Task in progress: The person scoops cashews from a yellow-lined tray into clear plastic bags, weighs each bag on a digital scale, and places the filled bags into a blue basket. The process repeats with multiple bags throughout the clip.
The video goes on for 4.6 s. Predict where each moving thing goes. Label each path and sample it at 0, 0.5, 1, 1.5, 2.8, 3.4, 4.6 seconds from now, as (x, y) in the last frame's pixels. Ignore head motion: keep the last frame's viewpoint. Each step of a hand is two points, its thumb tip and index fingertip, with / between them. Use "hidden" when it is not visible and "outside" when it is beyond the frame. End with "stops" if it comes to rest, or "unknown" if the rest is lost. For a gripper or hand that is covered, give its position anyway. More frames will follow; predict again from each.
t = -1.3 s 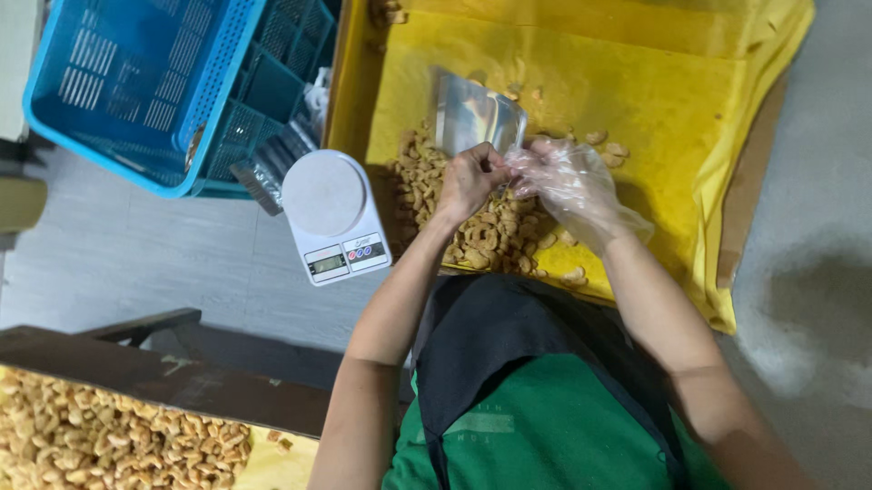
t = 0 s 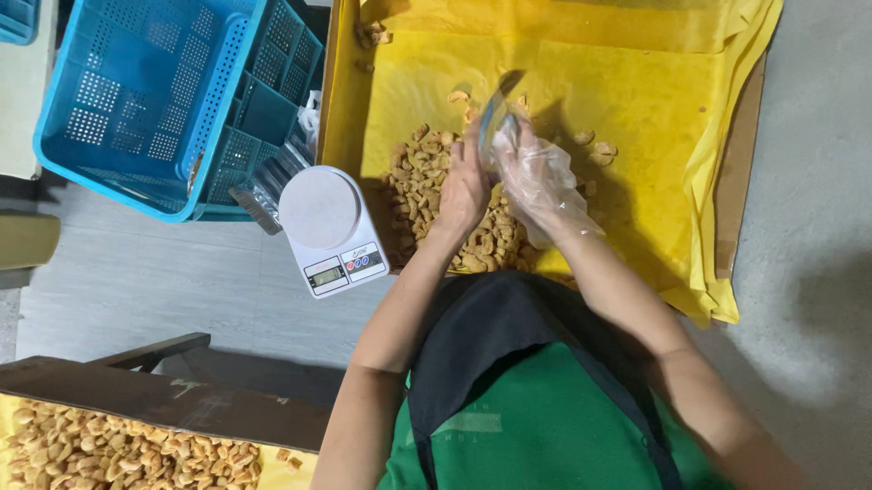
silver and clear plastic pouch: (497, 122) (502, 152) (493, 159) (497, 150) (533, 153) (366, 78) (365, 133)
left hand: (488, 171)/(466, 122) (424, 150)/(419, 148) (446, 134)/(442, 146) (435, 147)/(425, 136) (440, 143)/(443, 146) (344, 107)/(358, 49) (340, 153)/(348, 104)
right hand: (500, 140)/(506, 109) (558, 158)/(565, 146) (533, 180)/(527, 168) (541, 165)/(537, 161) (609, 150)/(622, 135) (446, 94)/(442, 65) (452, 258)/(436, 238)

